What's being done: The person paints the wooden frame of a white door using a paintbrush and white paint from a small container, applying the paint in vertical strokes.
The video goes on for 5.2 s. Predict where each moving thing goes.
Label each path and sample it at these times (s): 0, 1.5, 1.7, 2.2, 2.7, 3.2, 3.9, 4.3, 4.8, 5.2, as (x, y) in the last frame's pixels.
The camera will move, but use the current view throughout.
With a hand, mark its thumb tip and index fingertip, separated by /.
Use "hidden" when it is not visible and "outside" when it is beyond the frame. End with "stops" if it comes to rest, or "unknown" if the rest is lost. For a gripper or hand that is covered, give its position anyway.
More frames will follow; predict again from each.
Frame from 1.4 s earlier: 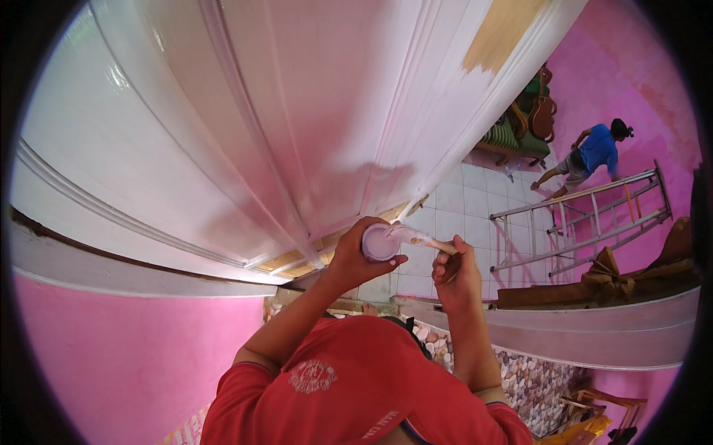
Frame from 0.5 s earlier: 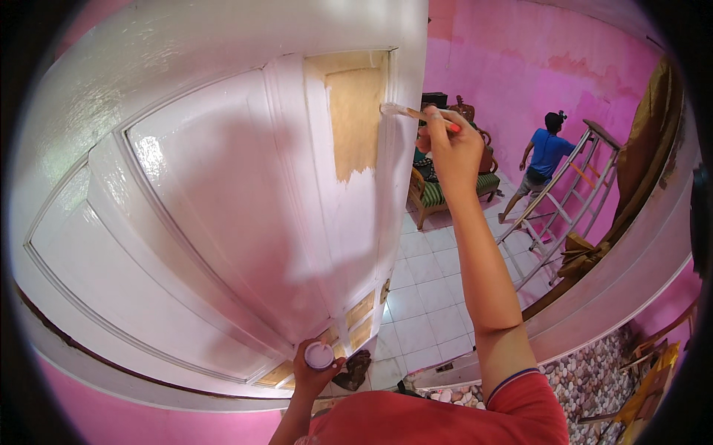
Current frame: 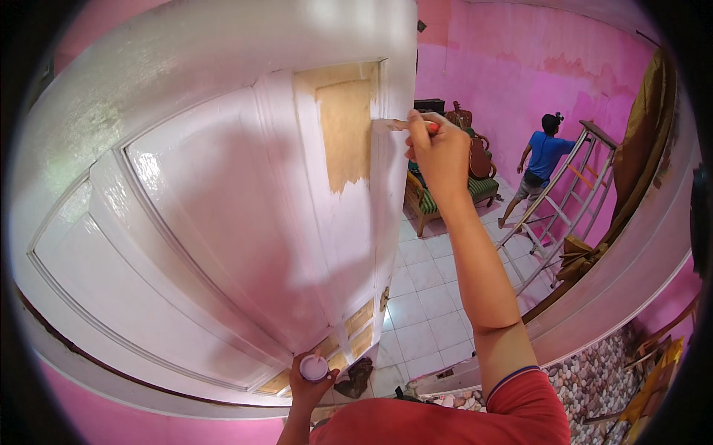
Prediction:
wooden paintbrush with red tip: (402, 126) (398, 97) (405, 91) (399, 92) (366, 79) (393, 71) (419, 86) (410, 79) stops
right hand: (415, 109)/(410, 123) (407, 93)/(402, 93) (413, 89)/(408, 89) (411, 100)/(409, 96) (402, 63)/(386, 78) (418, 55)/(404, 67) (433, 80)/(429, 83) (420, 79)/(420, 71) stops

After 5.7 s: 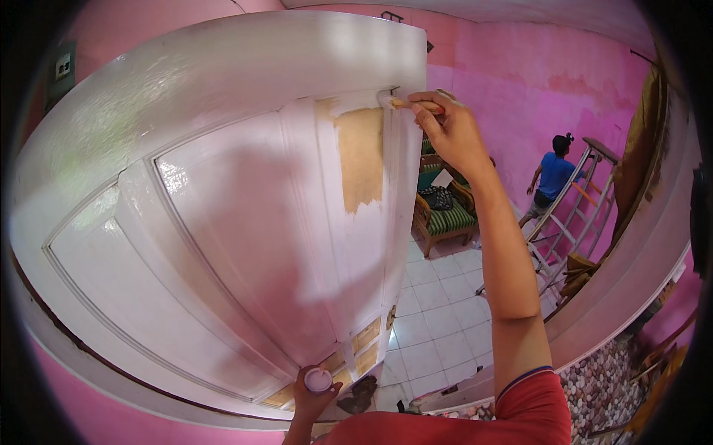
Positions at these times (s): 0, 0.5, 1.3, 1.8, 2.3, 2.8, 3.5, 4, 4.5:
wooden paintbrush with red tip: (407, 105) (385, 109) (382, 113) (386, 128) (383, 135) (371, 132) (382, 159) (371, 170) (379, 154)
right hand: (418, 107)/(413, 99) (396, 113)/(392, 105) (409, 115)/(399, 109) (411, 133)/(403, 126) (409, 144)/(401, 137) (398, 143)/(388, 135) (411, 172)/(401, 163) (391, 169)/(381, 163) (393, 159)/(382, 152)

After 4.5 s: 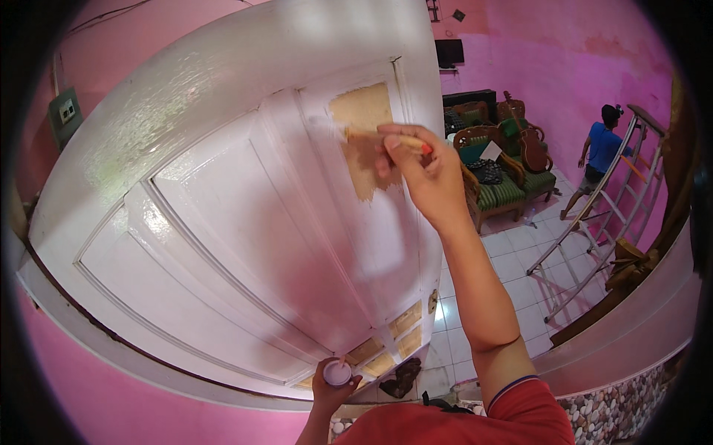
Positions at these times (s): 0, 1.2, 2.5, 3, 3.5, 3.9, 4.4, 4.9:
wooden paintbrush with red tip: (373, 136) (364, 152) (431, 193) (405, 89) (406, 177) (395, 97) (406, 143) (417, 197)
small round paint container: (338, 373) (340, 376) (362, 377) (355, 373) (360, 366) (362, 369) (362, 371) (362, 364)
left hand: (361, 378)/(338, 361) (364, 381)/(340, 364) (382, 388)/(365, 366) (377, 380)/(358, 360) (382, 374)/(362, 354) (383, 375)/(363, 357) (381, 376)/(362, 358) (384, 368)/(360, 350)
right hand: (388, 139)/(380, 132) (378, 154)/(372, 146) (450, 187)/(456, 191) (407, 74)/(417, 81) (418, 172)/(416, 165) (408, 100)/(404, 89) (416, 147)/(409, 138) (440, 181)/(437, 166)

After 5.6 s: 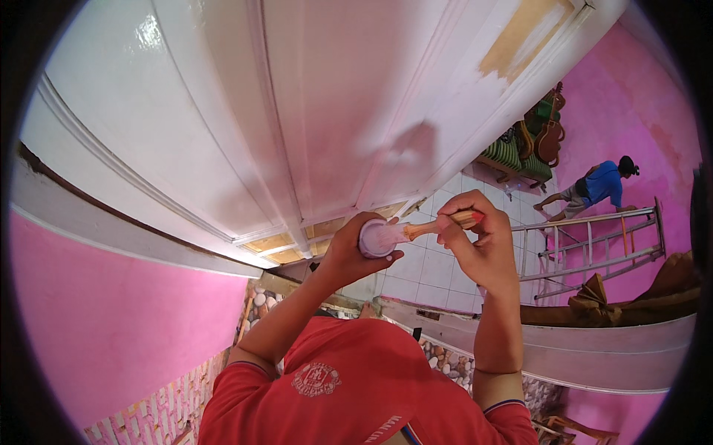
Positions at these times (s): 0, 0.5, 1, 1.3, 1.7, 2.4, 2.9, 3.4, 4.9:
wooden paintbrush with red tip: (423, 229) (411, 232) (429, 225) (438, 232) (439, 236) (543, 111) (546, 100) (562, 90) (592, 56)
small round paint container: (378, 239) (374, 243) (376, 239) (380, 239) (385, 236) (351, 248) (336, 253) (337, 251) (330, 254)
left hand: (397, 257)/(381, 220) (392, 261)/(377, 224) (396, 259)/(381, 220) (399, 257)/(384, 220) (405, 256)/(391, 220) (371, 265)/(355, 231) (359, 268)/(341, 238) (358, 266)/(341, 236) (356, 266)/(334, 238)
right hand: (441, 221)/(446, 213) (424, 227)/(427, 219) (461, 212)/(457, 215) (476, 220)/(466, 233) (479, 226)/(463, 236) (568, 118)/(552, 120) (567, 101)/(556, 106) (581, 89)/(569, 100) (613, 56)/(598, 63)

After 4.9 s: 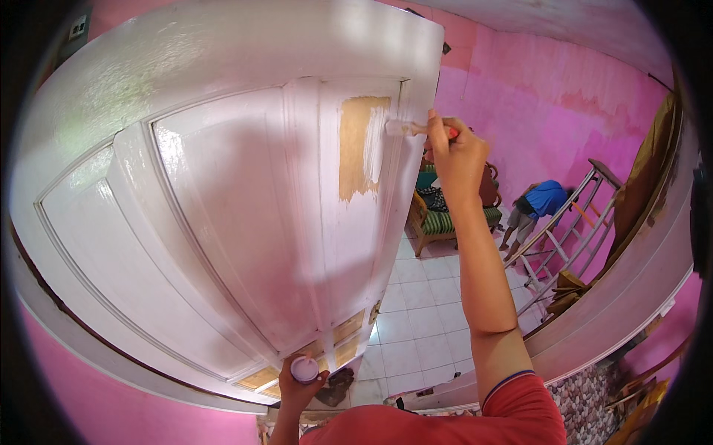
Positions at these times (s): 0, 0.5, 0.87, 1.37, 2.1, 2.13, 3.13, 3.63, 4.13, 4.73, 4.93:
wooden paintbrush with red tip: (419, 129) (419, 124) (421, 117) (413, 168) (398, 198) (400, 191) (398, 212) (418, 131) (419, 139) (415, 175) (398, 206)
right hand: (433, 114)/(429, 128) (431, 106)/(430, 120) (437, 104)/(435, 121) (428, 159)/(427, 172) (406, 193)/(409, 199) (409, 186)/(411, 193) (404, 204)/(406, 213) (427, 124)/(427, 135) (430, 130)/(430, 139) (427, 168)/(426, 175) (405, 200)/(406, 205)

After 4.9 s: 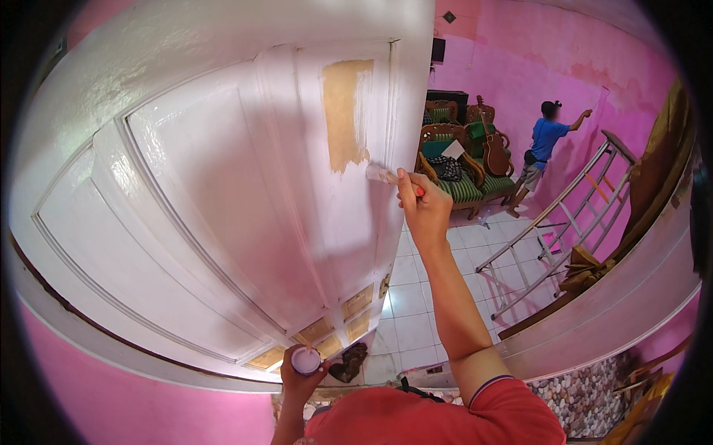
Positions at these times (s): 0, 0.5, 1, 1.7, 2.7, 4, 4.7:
wooden paintbrush with red tip: (393, 179) (388, 168) (384, 170) (391, 87) (402, 56) (390, 171) (340, 277)
right hand: (401, 172)/(404, 177) (395, 162)/(400, 167) (392, 160)/(395, 168) (398, 77)/(404, 90) (413, 44)/(417, 58) (400, 166)/(404, 170) (368, 268)/(367, 270)

